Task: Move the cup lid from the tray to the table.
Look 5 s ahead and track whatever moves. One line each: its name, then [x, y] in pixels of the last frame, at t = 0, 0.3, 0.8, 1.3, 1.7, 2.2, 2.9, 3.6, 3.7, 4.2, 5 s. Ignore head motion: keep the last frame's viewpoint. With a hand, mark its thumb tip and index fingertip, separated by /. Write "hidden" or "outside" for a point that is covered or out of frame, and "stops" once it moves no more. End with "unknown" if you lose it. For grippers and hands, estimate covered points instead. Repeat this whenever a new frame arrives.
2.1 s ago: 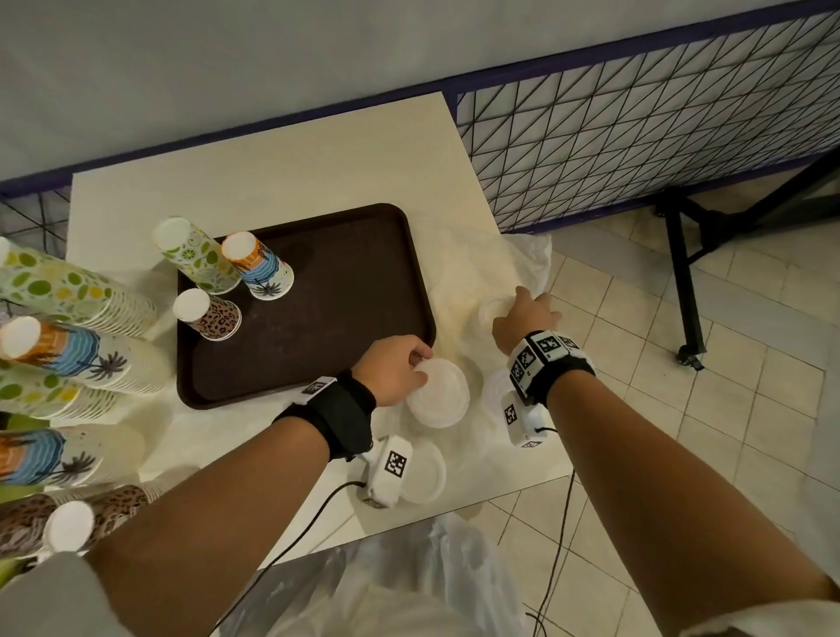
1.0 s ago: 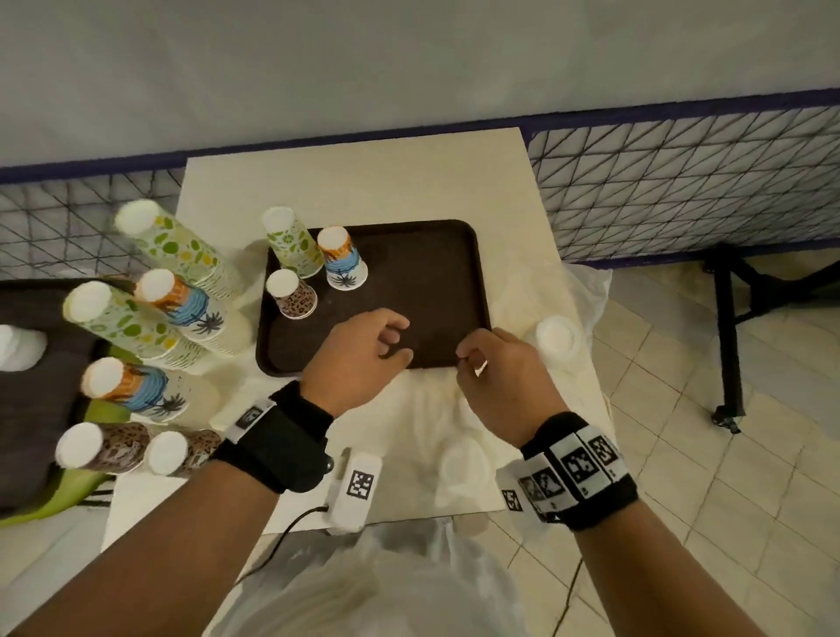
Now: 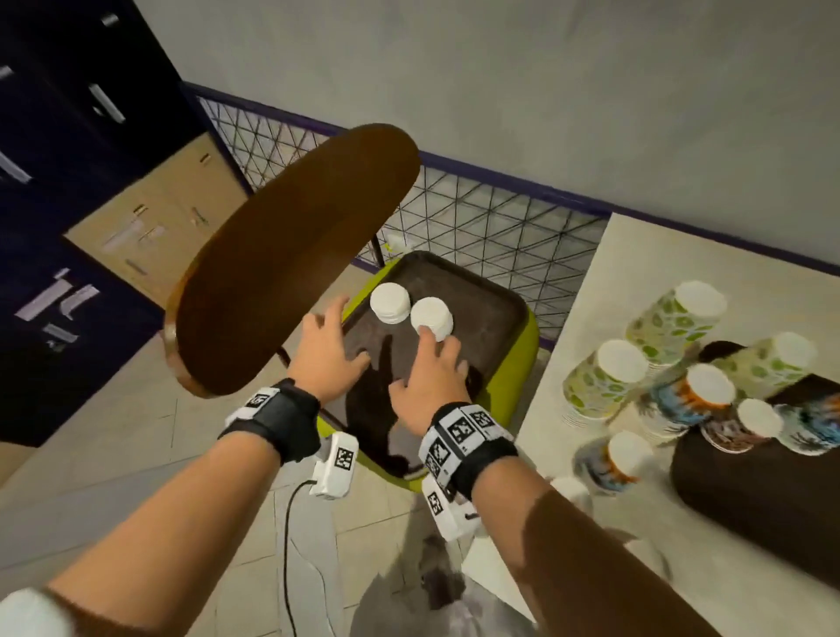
stack of white cup lids: [390, 302] [390, 302] [397, 303] [399, 310] [394, 317] [396, 291] outside outside outside outside outside
stack of white cup lids: [432, 317] [432, 317] [426, 316] [431, 323] [433, 324] [451, 278] outside outside outside outside outside
left hand: [368, 354]/[345, 294] [379, 338]/[364, 279] [402, 326]/[406, 276] [408, 326]/[408, 292] [402, 336]/[400, 305] [413, 313]/[403, 270] outside outside outside outside outside
right hand: [398, 385]/[422, 330] [405, 340]/[431, 289] [410, 331]/[420, 296] [423, 339]/[425, 307] [426, 344]/[430, 309] [433, 303]/[449, 257] outside outside outside outside outside

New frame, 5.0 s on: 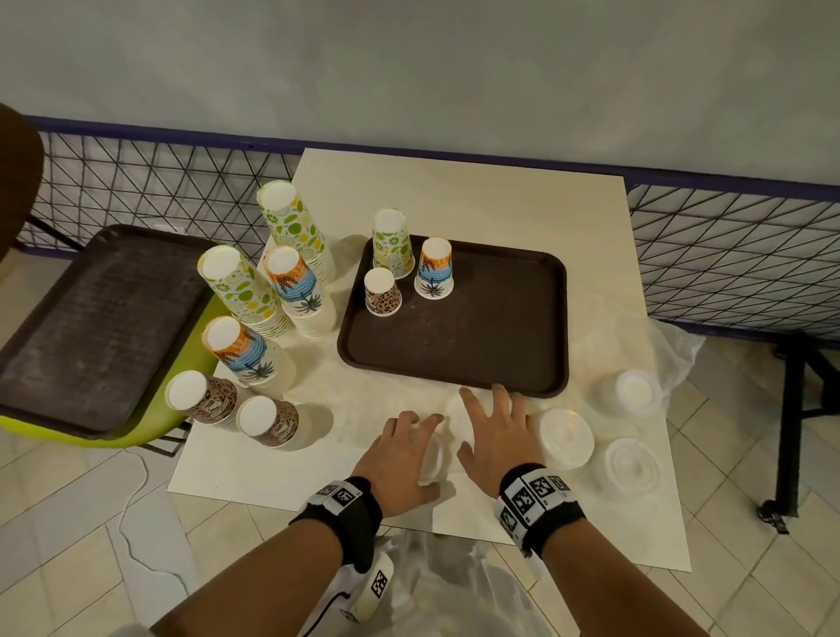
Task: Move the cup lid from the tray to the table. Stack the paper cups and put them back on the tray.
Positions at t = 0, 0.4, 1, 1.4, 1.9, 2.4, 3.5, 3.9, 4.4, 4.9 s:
stack of green citrus-print paper cups: [243, 290] [243, 290] [243, 290] [243, 290] [243, 288] [256, 291] [250, 264] [248, 262] [239, 258] [196, 186]
stack of green citrus-print paper cups: [295, 229] [295, 229] [295, 229] [295, 229] [295, 229] [295, 229] [295, 226] [291, 227] [292, 185] [364, 126]
left hand: [446, 486]/[438, 414] [437, 458]/[425, 391] [134, 304]/[118, 271] [182, 296]/[164, 241] [236, 319]/[247, 274] [258, 325]/[264, 289] [261, 300]/[256, 260] [260, 299]/[255, 263] [253, 294]/[246, 257] [221, 233]/[213, 196]
right hand: [462, 439]/[469, 386] [466, 418]/[474, 375] [325, 338]/[325, 276] [271, 294]/[296, 237] [281, 296]/[294, 245] [311, 209]/[318, 193] [284, 264]/[312, 234] [292, 264]/[306, 226] [280, 232]/[306, 193] [344, 175]/[378, 144]

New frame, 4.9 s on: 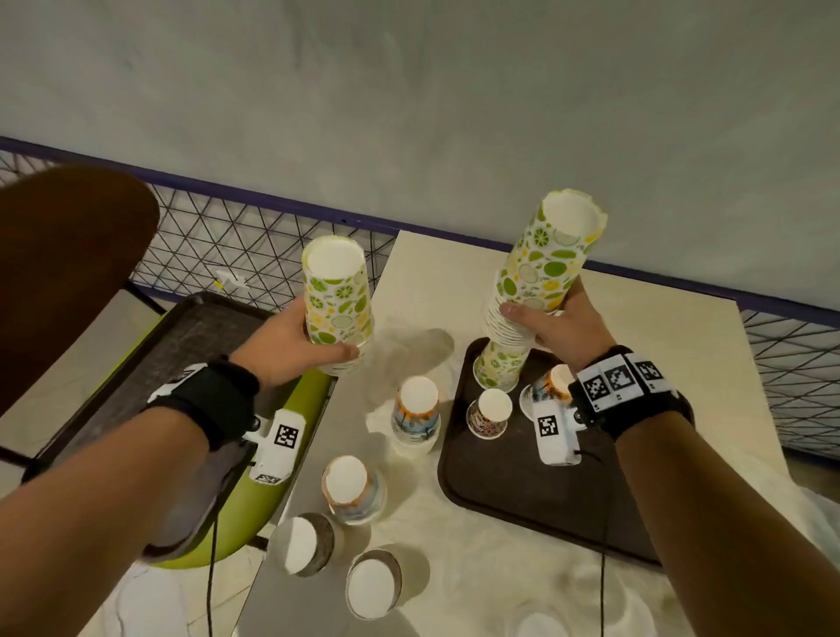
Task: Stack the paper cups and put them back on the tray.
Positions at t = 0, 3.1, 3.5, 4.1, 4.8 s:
stack of green citrus-print paper cups: [337, 301] hidden [535, 301] stops
stack of green citrus-print paper cups: [543, 267] [506, 361] stops

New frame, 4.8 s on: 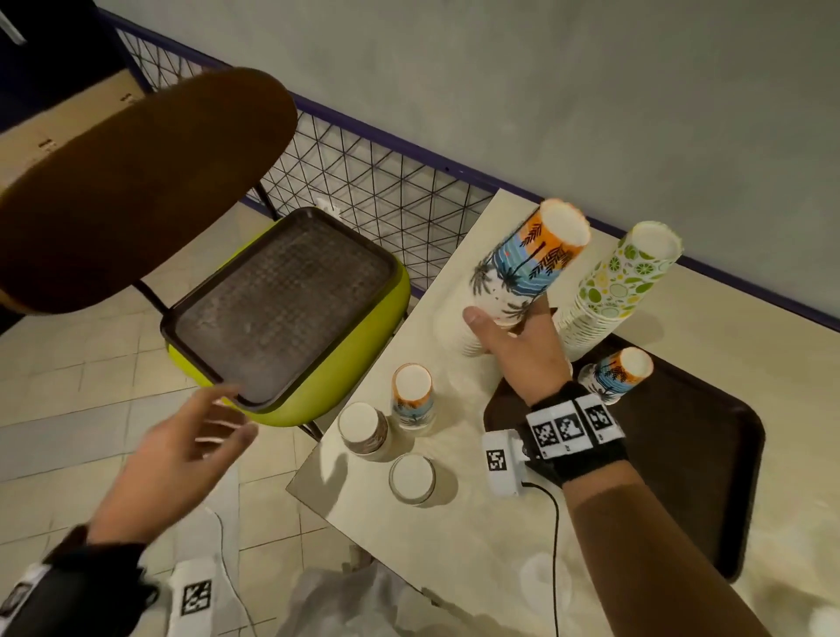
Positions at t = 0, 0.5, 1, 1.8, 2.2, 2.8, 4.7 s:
stack of palm-print paper cups: hidden [365, 264] [289, 301] [300, 298] [359, 291] [520, 318] hidden
stack of palm-print paper cups: [413, 397] [413, 397] [416, 393] [439, 374] [496, 355] [690, 346] [625, 375]

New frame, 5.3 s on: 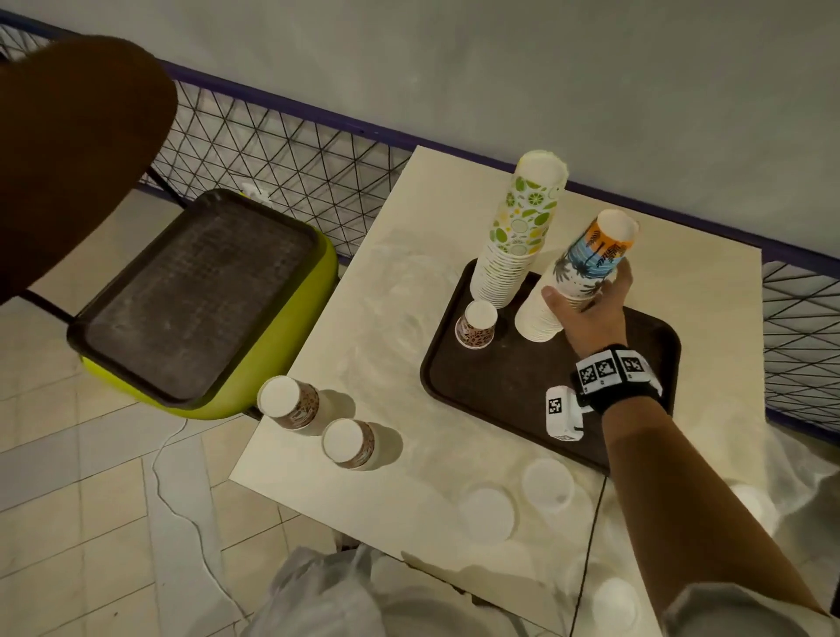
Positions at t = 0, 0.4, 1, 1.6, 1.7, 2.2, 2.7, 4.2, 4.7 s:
stack of small leopard-print paper cups: [289, 402] [289, 402] [289, 402] [292, 402] [301, 404] [311, 403] [342, 342] hidden hidden
stack of small leopard-print paper cups: [350, 443] [350, 443] [358, 441] [365, 439] [373, 434] [403, 418] [500, 294] [476, 329] [476, 329]

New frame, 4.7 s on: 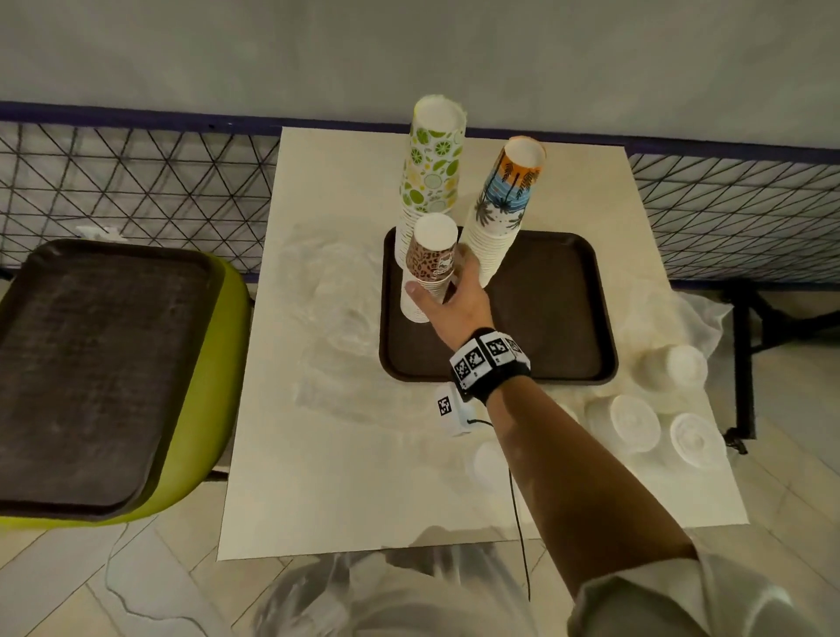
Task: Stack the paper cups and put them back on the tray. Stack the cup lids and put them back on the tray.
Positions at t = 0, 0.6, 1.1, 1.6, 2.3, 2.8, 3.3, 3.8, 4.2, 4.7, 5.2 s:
stack of white cup lids: [537, 417] [537, 417] [533, 416] [524, 413] [532, 416] [540, 416] [546, 414] [545, 417] [547, 418] [556, 394] [577, 368]

